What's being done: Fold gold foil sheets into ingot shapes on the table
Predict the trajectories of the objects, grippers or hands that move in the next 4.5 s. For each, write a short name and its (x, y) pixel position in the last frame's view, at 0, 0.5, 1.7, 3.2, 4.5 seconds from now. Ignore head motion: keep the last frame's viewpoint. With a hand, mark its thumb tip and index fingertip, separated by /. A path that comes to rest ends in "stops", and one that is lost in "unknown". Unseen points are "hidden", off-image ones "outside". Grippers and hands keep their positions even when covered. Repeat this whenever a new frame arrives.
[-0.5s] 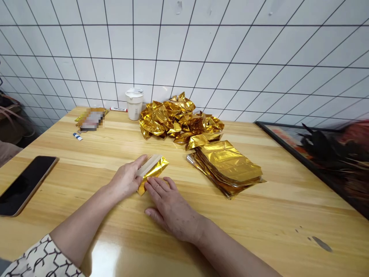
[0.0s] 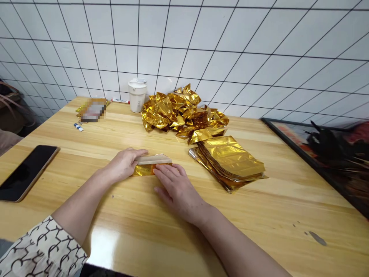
gold foil sheet with beige paper backing: (152, 164) (154, 164) (157, 171) (148, 166) (148, 159)
left hand: (134, 162)/(148, 153) (140, 165)/(151, 151) (140, 177)/(148, 173) (131, 163)/(133, 159) (153, 196)/(152, 166)
right hand: (156, 185)/(151, 172) (170, 171)/(169, 152) (168, 177)/(161, 166) (169, 170)/(162, 162) (155, 175)/(150, 161)

